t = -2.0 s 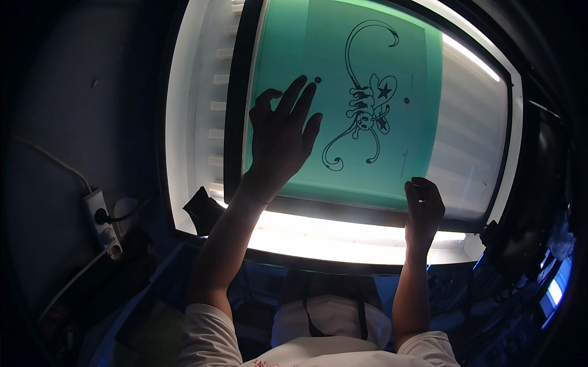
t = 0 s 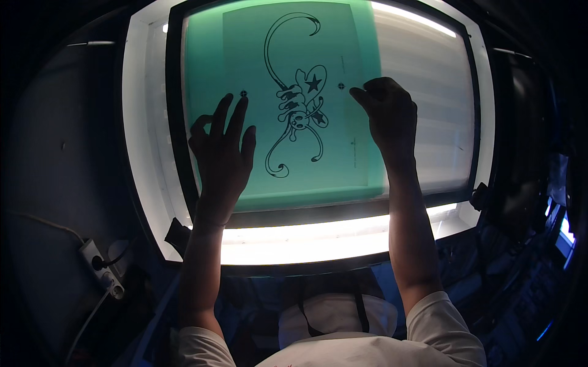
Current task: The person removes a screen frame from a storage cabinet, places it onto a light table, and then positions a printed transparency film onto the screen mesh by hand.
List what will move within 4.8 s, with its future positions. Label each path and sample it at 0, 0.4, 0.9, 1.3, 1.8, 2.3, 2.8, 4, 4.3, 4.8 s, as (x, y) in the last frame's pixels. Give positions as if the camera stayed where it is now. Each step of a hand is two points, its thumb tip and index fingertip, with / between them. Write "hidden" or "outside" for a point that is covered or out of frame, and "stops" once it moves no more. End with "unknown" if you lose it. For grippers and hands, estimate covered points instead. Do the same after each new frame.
right hand: (357, 91)/(369, 89) (356, 92)/(368, 90) (356, 94)/(370, 82) (356, 94)/(369, 82) (357, 94)/(369, 83) (355, 94)/(368, 84) (356, 93)/(369, 83) (381, 99)/(380, 91) (343, 119)/(337, 97) (349, 116)/(342, 93)

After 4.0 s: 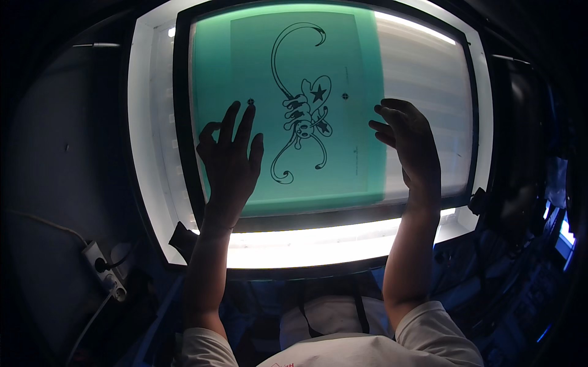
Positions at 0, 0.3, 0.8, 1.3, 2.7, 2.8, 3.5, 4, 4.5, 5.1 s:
right hand: (383, 109)/(382, 101) (347, 127)/(341, 106) (352, 125)/(346, 102) (353, 125)/(346, 102) (350, 125)/(346, 102) (350, 125)/(346, 102) (348, 125)/(353, 103) (351, 124)/(366, 99) (354, 117)/(367, 90) (354, 118)/(353, 97)

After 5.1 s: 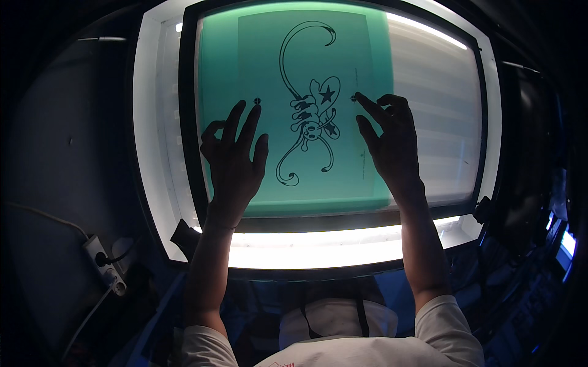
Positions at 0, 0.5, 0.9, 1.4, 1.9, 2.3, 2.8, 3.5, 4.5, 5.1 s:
right hand: (362, 121)/(362, 99) (372, 92)/(382, 73) (355, 23)/(365, 4) (347, 30)/(360, 17) (359, 95)/(390, 58) (368, 96)/(392, 69) (367, 95)/(392, 71) stops

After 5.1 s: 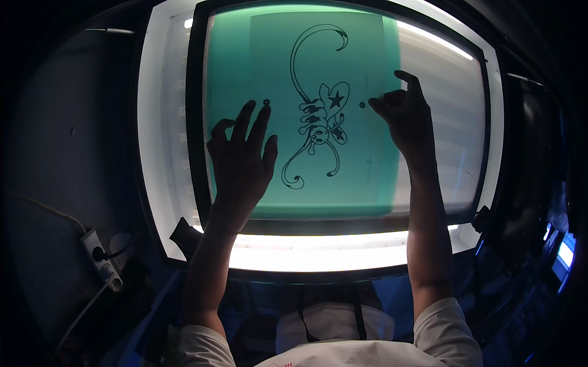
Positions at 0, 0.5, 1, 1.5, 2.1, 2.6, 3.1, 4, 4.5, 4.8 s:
left hand: (272, 140)/(266, 111) (276, 140)/(268, 107) (276, 139)/(266, 108) (277, 140)/(265, 109) (331, 144)/(329, 107) (322, 146)/(319, 110) (304, 139)/(308, 104) (297, 142)/(306, 106) (312, 148)/(313, 108) (320, 151)/(320, 110)
right hand: (373, 102)/(395, 78) (374, 101)/(395, 79) (373, 101)/(392, 75) (357, 112)/(367, 90) (357, 112)/(368, 89) (356, 116)/(370, 94) (473, 209)/(477, 204) (486, 211)/(480, 210) (501, 208)/(501, 198) (395, 120)/(400, 106)

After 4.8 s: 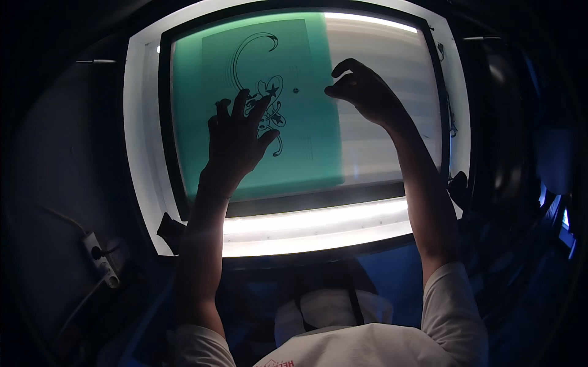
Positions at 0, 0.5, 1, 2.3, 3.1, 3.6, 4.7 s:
right hand: (330, 91)/(336, 80) (309, 89)/(328, 77) (321, 98)/(344, 76) (473, 152)/(470, 154) (204, 93)/(198, 77) (214, 104)/(209, 85) (285, 31)/(305, 13)

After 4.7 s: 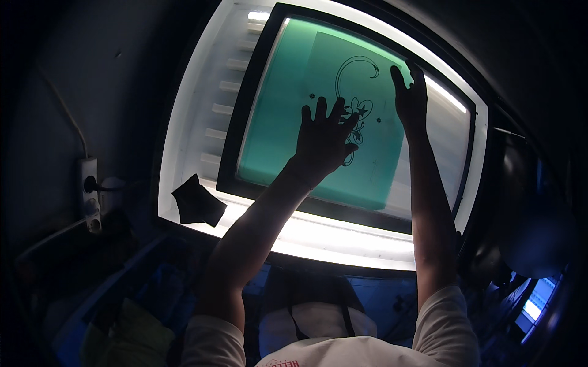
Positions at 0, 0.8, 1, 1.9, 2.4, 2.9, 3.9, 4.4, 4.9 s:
transparency film with black cartoon print: (348, 108) (345, 104) (351, 123) (355, 123) (357, 123) (341, 106) (343, 102) (348, 98) (344, 96)
screen frame with half-green mesh: (372, 121) (378, 126) (391, 143) (427, 207) (393, 145) (376, 125) (377, 122) stops
left hand: (352, 144)/(355, 112) (247, 80)/(239, 84) (233, 99)/(225, 102) (153, 156)/(186, 137) (254, 98)/(247, 73) (255, 94)/(243, 69) (257, 87)/(242, 64) (228, 175)/(214, 155) (226, 168)/(215, 155)
right hand: (392, 70)/(408, 63) (462, 170)/(458, 170) (470, 189)/(465, 184) (510, 233)/(504, 220) (465, 190)/(465, 177) (446, 173)/(448, 159) (447, 165)/(449, 156) (437, 207)/(439, 199) (434, 205)/(432, 199)

